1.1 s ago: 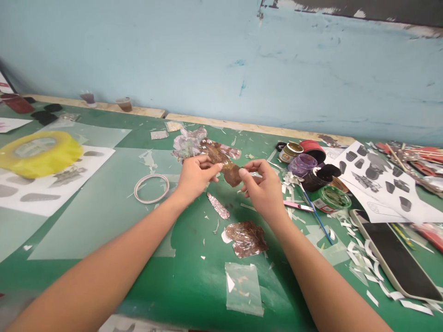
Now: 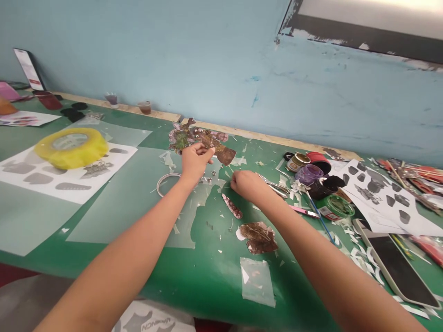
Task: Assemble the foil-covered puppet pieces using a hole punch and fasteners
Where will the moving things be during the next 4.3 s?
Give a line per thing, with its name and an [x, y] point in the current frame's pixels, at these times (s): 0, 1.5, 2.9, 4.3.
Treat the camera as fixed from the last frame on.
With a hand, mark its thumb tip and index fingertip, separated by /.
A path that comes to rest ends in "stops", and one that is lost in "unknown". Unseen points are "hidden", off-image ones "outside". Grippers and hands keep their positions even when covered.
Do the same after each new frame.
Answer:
foil-covered puppet figure: [199, 143] [225, 157] [228, 156] [229, 157]
left hand: [215, 148]/[209, 156] [237, 174]/[227, 176] [241, 174]/[230, 175] [240, 174]/[231, 177]
right hand: [237, 182]/[235, 187] [246, 178]/[237, 176] [244, 176]/[243, 175] [243, 178]/[249, 176]

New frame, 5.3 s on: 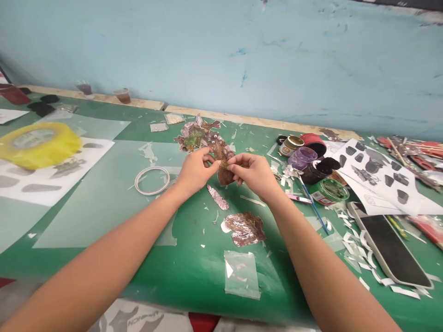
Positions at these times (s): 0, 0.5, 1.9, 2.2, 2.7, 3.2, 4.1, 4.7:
foil-covered puppet figure: [207, 145] [208, 145] [211, 145] [212, 146] [208, 147] [196, 169] [198, 183] [199, 185]
left hand: [221, 162]/[206, 164] [221, 162]/[209, 164] [222, 164]/[211, 168] stops
right hand: [228, 167]/[228, 166] [230, 165]/[228, 164] [226, 166]/[230, 164] [227, 167]/[230, 164] [228, 163]/[229, 158] [234, 163]/[227, 160] [235, 164]/[223, 158] [238, 165]/[227, 161]

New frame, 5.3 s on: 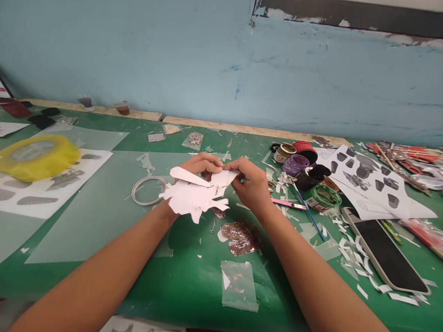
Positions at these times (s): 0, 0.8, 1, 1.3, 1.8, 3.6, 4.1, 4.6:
foil-covered puppet figure: [197, 192] [199, 202] [200, 203] [200, 203] [199, 203] [193, 199] [190, 185] [203, 154]
left hand: [220, 178]/[222, 178] [222, 178]/[219, 182] [221, 179]/[219, 181] [221, 180]/[219, 179] [225, 179]/[216, 177] [220, 187]/[220, 177] [222, 171]/[215, 170] [226, 166]/[221, 169]
right hand: [232, 173]/[223, 173] [233, 171]/[224, 172] [233, 171]/[224, 172] [233, 171]/[223, 172] [233, 172]/[224, 171] [233, 173]/[220, 174] [223, 174]/[219, 177] [220, 174]/[223, 180]

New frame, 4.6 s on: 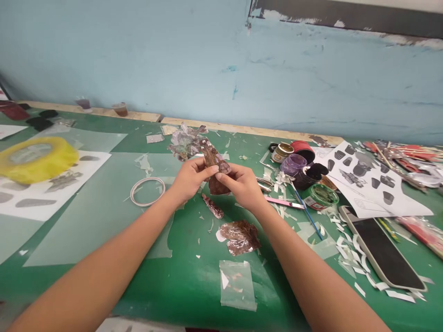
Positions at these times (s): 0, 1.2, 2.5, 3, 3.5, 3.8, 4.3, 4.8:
foil-covered puppet figure: [201, 155] [215, 168] [212, 171] [211, 173] [195, 165] [183, 159] [186, 159] [180, 157]
metal hole punch pliers: [264, 185] [264, 185] [264, 185] [264, 185] [264, 185] [256, 180] [248, 175] [229, 171]
left hand: [224, 167]/[219, 169] [211, 156]/[209, 164] [218, 161]/[209, 158] [223, 169]/[215, 169] [215, 162]/[211, 161] [199, 150]/[196, 153] [207, 154]/[203, 159] [204, 154]/[197, 162]
right hand: [218, 175]/[221, 180] [222, 166]/[227, 171] [216, 171]/[224, 173] [217, 174]/[220, 171] [221, 166]/[222, 168] [235, 165]/[233, 169] [255, 182]/[253, 178] [223, 175]/[236, 183]

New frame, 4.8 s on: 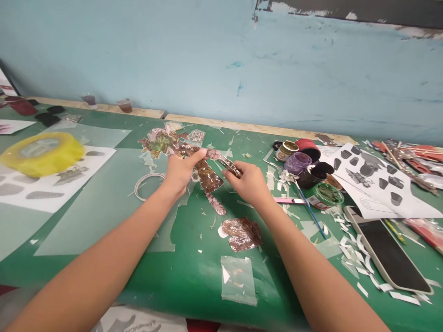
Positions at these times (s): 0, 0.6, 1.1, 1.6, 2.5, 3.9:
foil-covered puppet figure: [183, 153] [179, 153] [180, 154] [180, 153] [206, 127] [250, 115]
metal hole punch pliers: [232, 168] [229, 170] [227, 171] [226, 171] [235, 159] [242, 143]
left hand: [207, 150]/[199, 158] [204, 159]/[186, 169] [207, 159]/[196, 165] [208, 160]/[188, 169] unknown
right hand: [225, 172]/[238, 180] [229, 176]/[236, 181] [222, 178]/[235, 183] [222, 179]/[232, 185] [228, 171]/[241, 179] [227, 156]/[241, 164]

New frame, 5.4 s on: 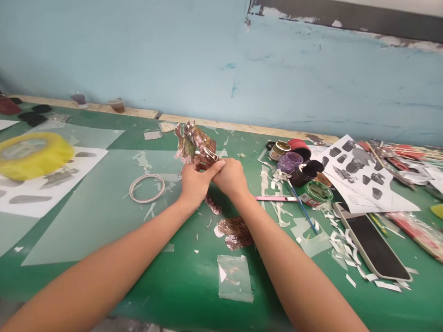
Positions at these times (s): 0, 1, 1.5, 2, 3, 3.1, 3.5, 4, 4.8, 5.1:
foil-covered puppet figure: [195, 145] [261, 132] [270, 130] [288, 127] [207, 157] [205, 157] [210, 178] [209, 188] [205, 181] [208, 183]
metal hole punch pliers: [211, 156] [251, 155] [249, 160] [245, 171] [229, 171] [230, 172] [228, 176] [229, 176] [238, 168] [243, 163]
left hand: [222, 162]/[215, 165] [207, 154]/[202, 154] [229, 164]/[217, 159] [253, 201]/[251, 188] [214, 158]/[206, 153] [209, 158]/[196, 141] [211, 168]/[213, 169] [214, 172]/[209, 178] [213, 166]/[207, 175] [215, 162]/[207, 171]
right hand: [214, 170]/[215, 175] [234, 162]/[244, 171] unknown

